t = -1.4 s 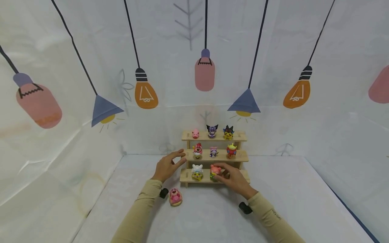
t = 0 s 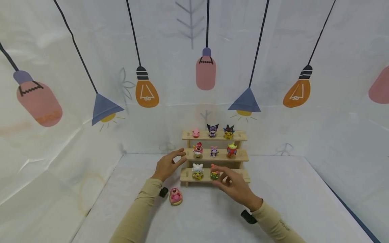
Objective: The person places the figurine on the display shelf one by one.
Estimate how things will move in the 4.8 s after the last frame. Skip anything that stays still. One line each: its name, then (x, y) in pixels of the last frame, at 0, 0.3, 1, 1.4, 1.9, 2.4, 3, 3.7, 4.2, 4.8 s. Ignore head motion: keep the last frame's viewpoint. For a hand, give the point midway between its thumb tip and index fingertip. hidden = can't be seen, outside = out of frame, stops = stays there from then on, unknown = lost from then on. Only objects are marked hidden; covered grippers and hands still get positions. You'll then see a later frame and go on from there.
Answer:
pink bear figurine on a tan base: (176, 196) (176, 196) (176, 196) (177, 196) (176, 196) (177, 201) (182, 211) (200, 208) (206, 203) (222, 191)
right hand: (213, 180) (200, 190) (179, 196) (175, 198) (174, 199) (176, 203) (182, 214) (199, 210) (207, 207) (224, 195)

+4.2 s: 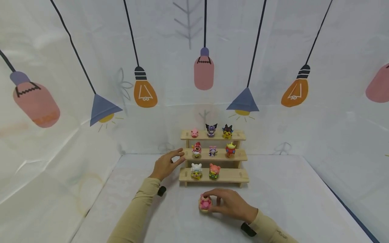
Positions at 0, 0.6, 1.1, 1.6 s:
pink bear figurine on a tan base: (205, 203) (221, 191) (230, 180) (231, 174)
right hand: (206, 207) (223, 195) (232, 182) (235, 177)

